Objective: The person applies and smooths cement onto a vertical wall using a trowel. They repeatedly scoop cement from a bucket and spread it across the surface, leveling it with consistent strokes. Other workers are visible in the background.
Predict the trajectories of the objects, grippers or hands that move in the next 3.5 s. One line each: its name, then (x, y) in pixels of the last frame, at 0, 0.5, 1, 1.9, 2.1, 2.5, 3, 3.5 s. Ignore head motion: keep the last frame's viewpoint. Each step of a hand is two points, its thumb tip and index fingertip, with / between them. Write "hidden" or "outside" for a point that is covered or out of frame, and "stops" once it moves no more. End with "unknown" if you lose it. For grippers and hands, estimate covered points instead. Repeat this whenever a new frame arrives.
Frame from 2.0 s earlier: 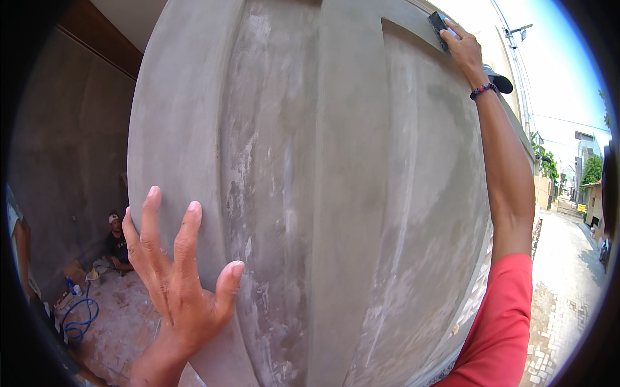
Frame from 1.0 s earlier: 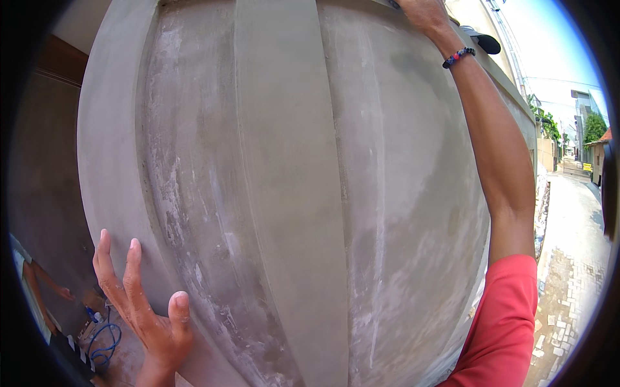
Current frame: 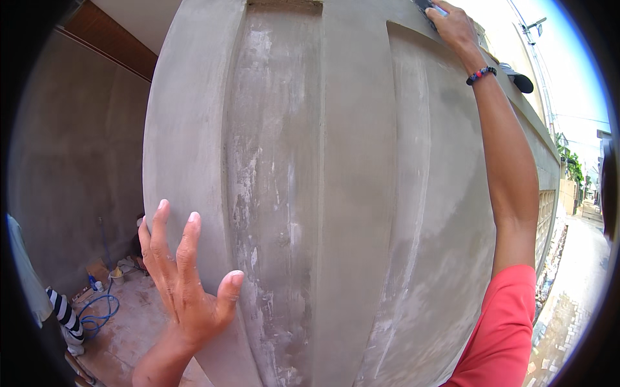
dark rectangular sponge float: (427, 9) (431, 23) (397, 22) (469, 54) (440, 45) (442, 51) hidden hidden
left hand: (236, 269)/(190, 216) (220, 275)/(177, 218) (219, 273)/(171, 219) (220, 260)/(174, 209) (214, 262)/(168, 210) (212, 266)/(163, 213) (224, 259)/(173, 208) (232, 253)/(178, 196)
right hand: (430, 15)/(432, 12) (432, 16)/(434, 5) (406, 16)/(404, 2) (470, 48)/(469, 35) (455, 45)/(454, 30) (452, 49)/(451, 35) (398, 10)/outside (408, 3)/outside

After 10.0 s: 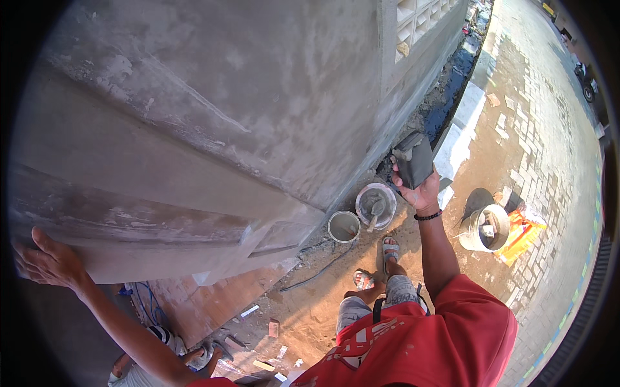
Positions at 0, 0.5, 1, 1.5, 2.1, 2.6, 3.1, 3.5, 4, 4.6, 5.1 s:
dark rectangular sponge float: (414, 160) (417, 168) outside hidden hidden hidden hidden hidden hidden hidden hidden
right hand: (426, 154)/(405, 148) (437, 161)/(405, 153) outside unknown

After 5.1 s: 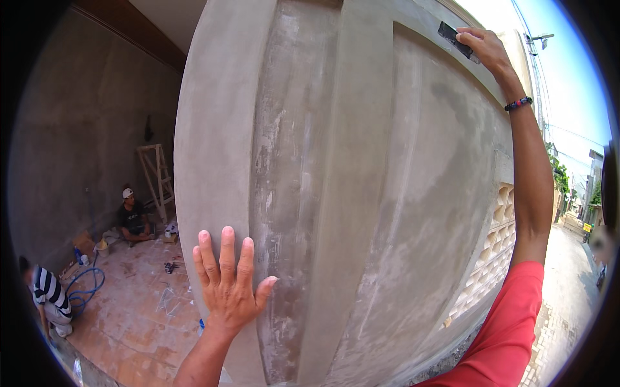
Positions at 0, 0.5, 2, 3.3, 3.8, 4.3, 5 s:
dark rectangular sponge float: (456, 40) (450, 22) (457, 42) (464, 44) (449, 33) (406, 2) (424, 6)
right hand: (456, 35)/(454, 30) (452, 16)/(447, 16) (458, 38)/(456, 30) (468, 45)/(463, 35) (451, 34)/(448, 23) outside (431, 6)/outside

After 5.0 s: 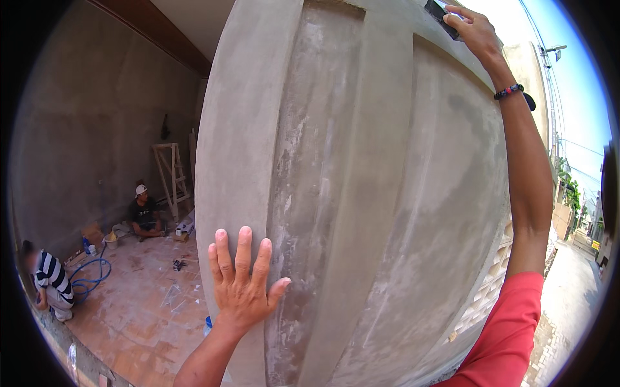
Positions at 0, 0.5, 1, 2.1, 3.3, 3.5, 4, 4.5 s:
dark rectangular sponge float: (443, 18) (435, 31) (419, 25) (489, 73) (478, 57) (453, 51) (474, 63) (491, 75)
left hand: (286, 278)/(263, 240) (285, 281)/(264, 243) (291, 281)/(271, 244) (289, 279)/(270, 243) (280, 285)/(253, 245) (277, 285)/(249, 246) (276, 287)/(251, 247) (280, 283)/(256, 243)
right hand: (449, 20)/(448, 12) (433, 22)/(431, 11) (422, 18)/(419, 3) (487, 70)/(487, 55) (478, 56)/(478, 41) (460, 41)/(460, 30) (474, 65)/(479, 55) (485, 69)/(490, 60)

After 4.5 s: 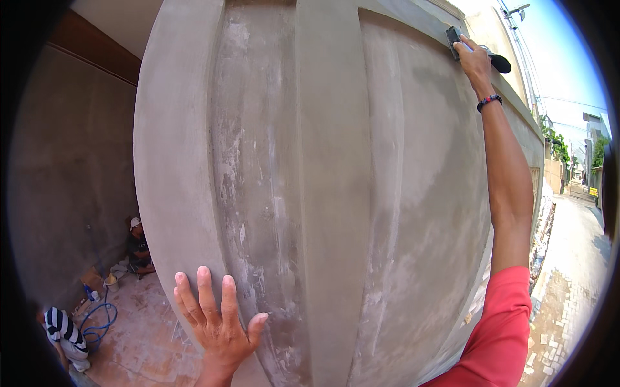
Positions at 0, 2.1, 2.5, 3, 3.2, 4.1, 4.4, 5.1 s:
dark rectangular sponge float: (455, 42) (437, 19) (373, 12) outside outside hidden hidden (486, 205)
left hand: (260, 314)/(224, 277) (262, 307)/(230, 274) (246, 311)/(213, 277) (252, 308)/(218, 275) unknown
right hand: (447, 36)/(451, 26) (429, 19)/(437, 14) (388, 9)/outside outside/(380, 1) outside (403, 12)/(405, 1) outside (515, 202)/(489, 195)

